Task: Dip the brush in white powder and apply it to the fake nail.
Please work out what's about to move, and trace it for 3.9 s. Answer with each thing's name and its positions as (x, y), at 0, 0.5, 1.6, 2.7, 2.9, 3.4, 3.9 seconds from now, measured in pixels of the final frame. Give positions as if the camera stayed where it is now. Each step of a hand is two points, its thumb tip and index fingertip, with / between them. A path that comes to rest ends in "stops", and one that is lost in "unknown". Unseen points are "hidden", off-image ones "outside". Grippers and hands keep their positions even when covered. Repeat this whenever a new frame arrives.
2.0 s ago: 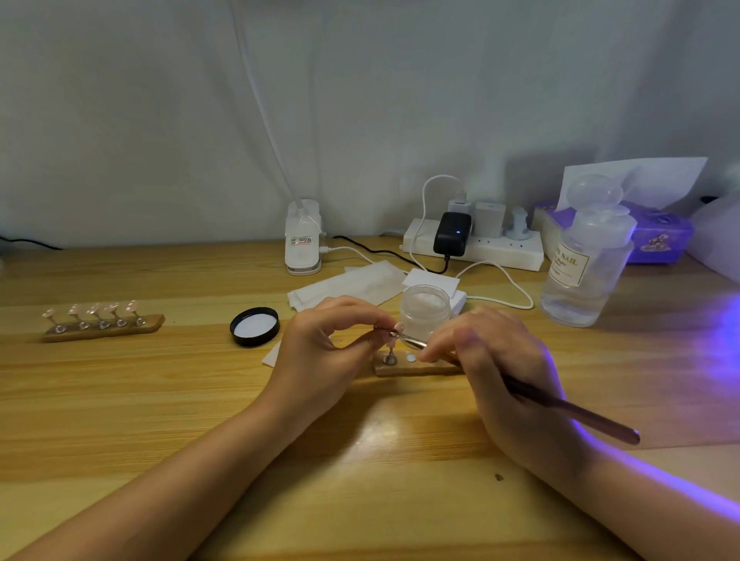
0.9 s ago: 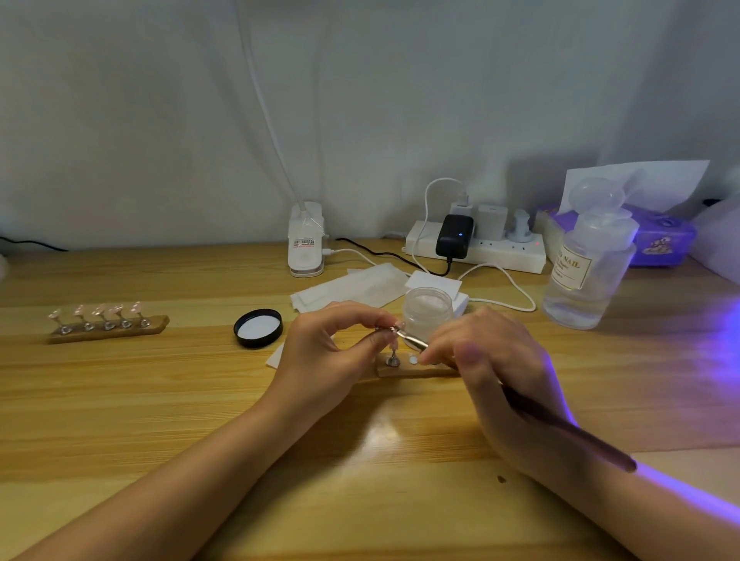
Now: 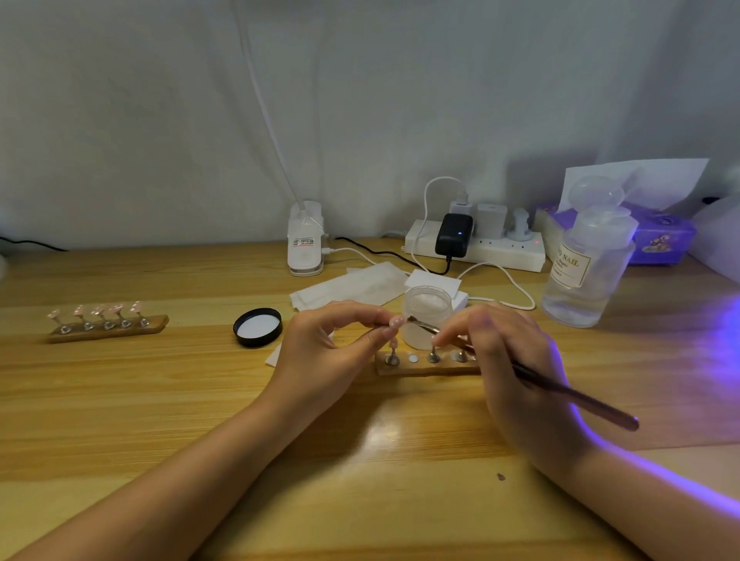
brown-handled nail brush: (524, 372) (538, 377) (535, 377) (519, 376) (529, 374) (514, 374) (531, 373)
right hand: (479, 308)/(436, 340) (492, 308)/(443, 349) (477, 308)/(434, 354) (476, 307)/(426, 343) (479, 304)/(437, 336) (471, 307)/(423, 333) (484, 306)/(433, 348)

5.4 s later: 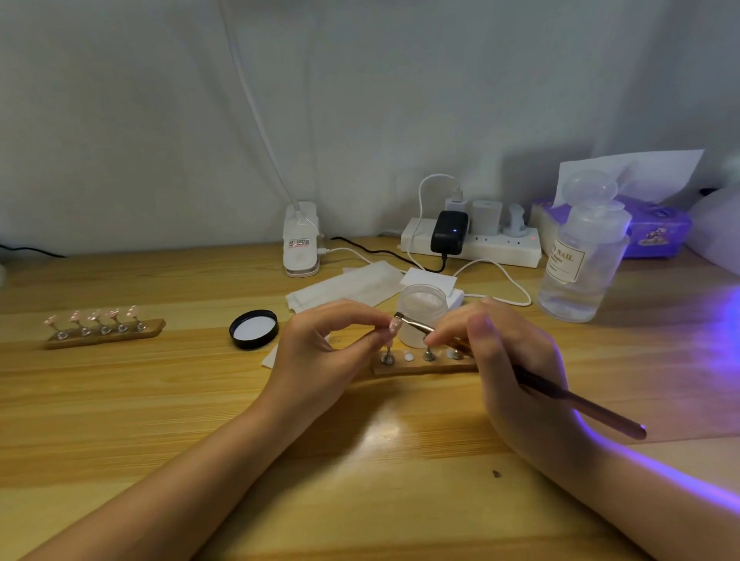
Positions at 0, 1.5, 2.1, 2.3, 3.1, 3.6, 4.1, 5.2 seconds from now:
brown-handled nail brush: (521, 375) (521, 349) (539, 341) (537, 339) (512, 345) (488, 367) (487, 368) (472, 244)
pink fake nail on metal peg: (393, 329) (395, 331) (403, 325) (409, 331) (407, 345) stops
pink fake nail on metal peg: (429, 352) (429, 352) (429, 352) (429, 352) (429, 352) (431, 348) (432, 340) (404, 307)
left hand: (397, 331)/(403, 316) (395, 333)/(401, 313) (416, 326)/(415, 318) (420, 335)/(419, 331) (431, 362)/(412, 339) (429, 368)/(417, 336) (436, 369)/(424, 328) (406, 322)/(412, 297)
right hand: (473, 302)/(427, 335) (472, 290)/(436, 322) (496, 273)/(455, 300) (498, 276)/(457, 300) (442, 310)/(442, 308) (422, 356)/(433, 332) (423, 347)/(433, 327) (407, 248)/(442, 263)

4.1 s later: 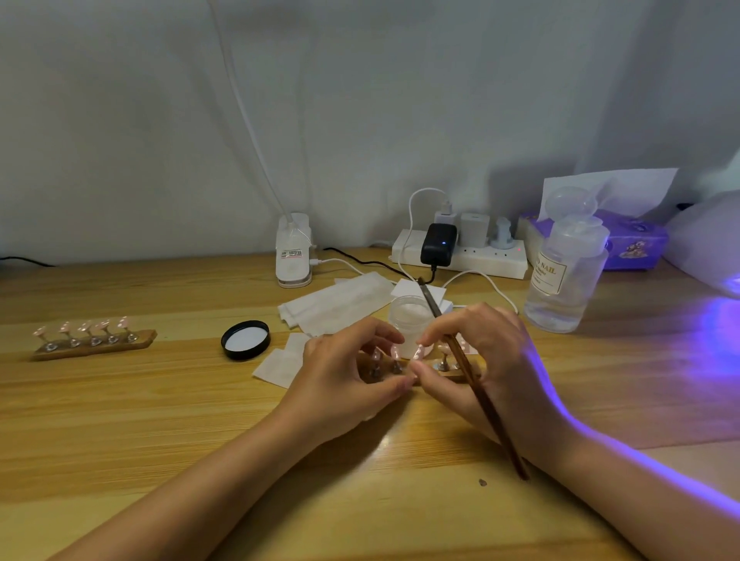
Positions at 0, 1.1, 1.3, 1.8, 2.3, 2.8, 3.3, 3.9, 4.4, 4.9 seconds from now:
brown-handled nail brush: (473, 379) (459, 258) (428, 275) (496, 256) (548, 273) (511, 355) (524, 364) (497, 367) (527, 366) (509, 366)
pink fake nail on metal peg: (419, 353) (392, 324) stops
left hand: (425, 380)/(412, 340) (395, 335)/(401, 310) (396, 334)/(402, 314) (395, 335)/(403, 318) (394, 336)/(404, 316) (390, 336)/(399, 314) stops
right hand: (411, 358)/(421, 339) (397, 262)/(431, 277) (377, 279)/(414, 289) (454, 227)/(464, 262) (512, 226)/(490, 261) (471, 293)/(424, 320) (476, 304)/(428, 344) (455, 302)/(414, 335) (484, 301)/(435, 345) (469, 303)/(424, 331)

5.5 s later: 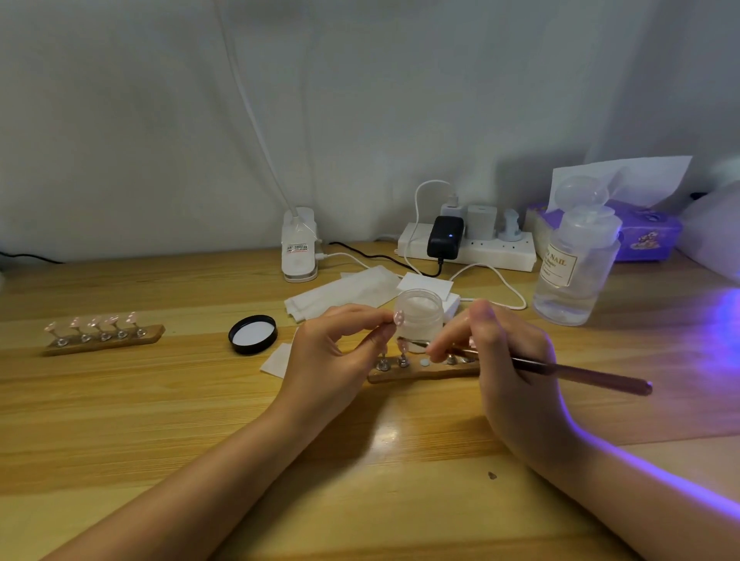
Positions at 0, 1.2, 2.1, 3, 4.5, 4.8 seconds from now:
brown-handled nail brush: (526, 364) (521, 378) (526, 373) (505, 365) (500, 376) (520, 376)
right hand: (480, 300)/(429, 345) (470, 303)/(424, 350) (474, 307)/(431, 345) (463, 303)/(423, 330) (452, 309)/(420, 337) (464, 305)/(428, 347)

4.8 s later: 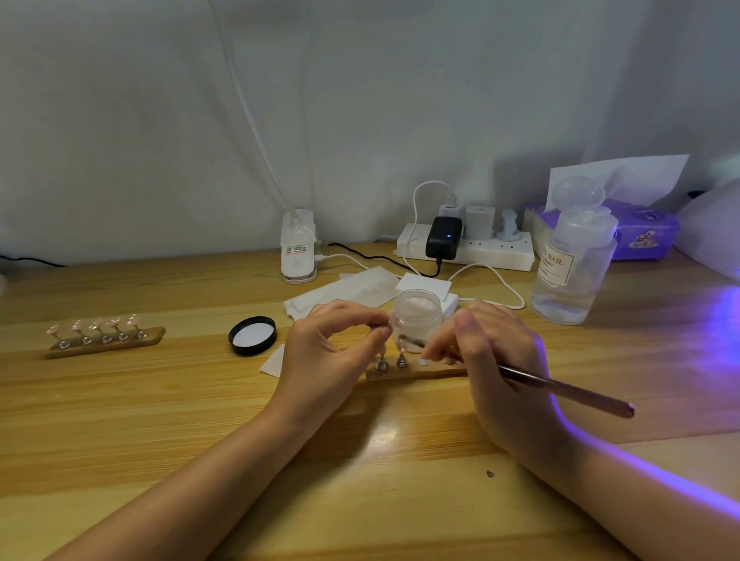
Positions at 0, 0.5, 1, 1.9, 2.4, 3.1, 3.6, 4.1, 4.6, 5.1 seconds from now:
brown-handled nail brush: (517, 375) (491, 369) (500, 370) (513, 372) (507, 372) (513, 368) (504, 375) (501, 359) (517, 366) (498, 364)
left hand: (393, 329)/(398, 314) (394, 328)/(400, 312) (393, 329)/(398, 312) (391, 328)/(396, 310) (389, 326)/(396, 310) (391, 328)/(398, 312) (389, 324)/(396, 307) (384, 322)/(397, 298) (379, 323)/(401, 305) (380, 320)/(403, 306)
right hand: (461, 305)/(425, 347) (450, 306)/(414, 330) (449, 306)/(413, 343) (463, 307)/(423, 349) (456, 305)/(418, 340) (464, 306)/(422, 347) (446, 309)/(410, 343) (456, 300)/(421, 318) (467, 301)/(425, 338) (452, 303)/(413, 325)

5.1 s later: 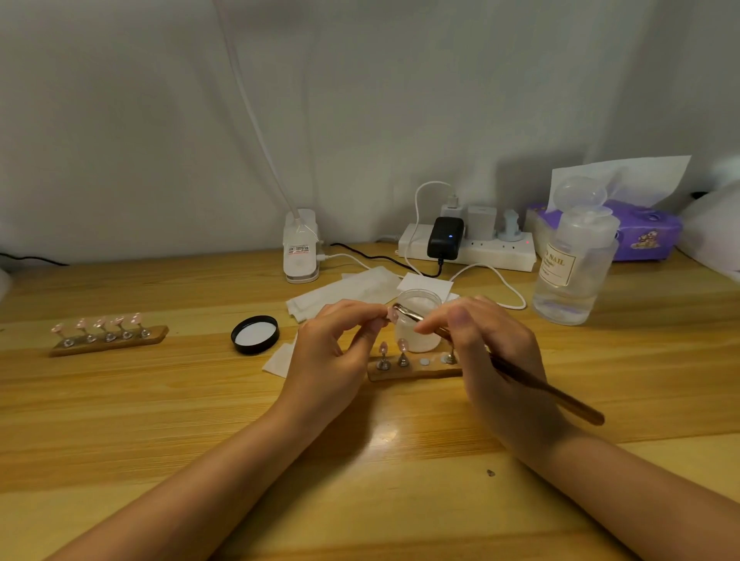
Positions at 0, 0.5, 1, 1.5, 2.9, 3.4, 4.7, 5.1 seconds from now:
brown-handled nail brush: (499, 363) (511, 361) (514, 374) (506, 370) (496, 361) (501, 363) (511, 369) (508, 367)
right hand: (453, 302)/(415, 325) (470, 299)/(428, 320) (462, 308)/(422, 350) (457, 307)/(415, 340) (447, 307)/(411, 328) (453, 308)/(408, 336) (458, 306)/(424, 345) (458, 305)/(420, 343)

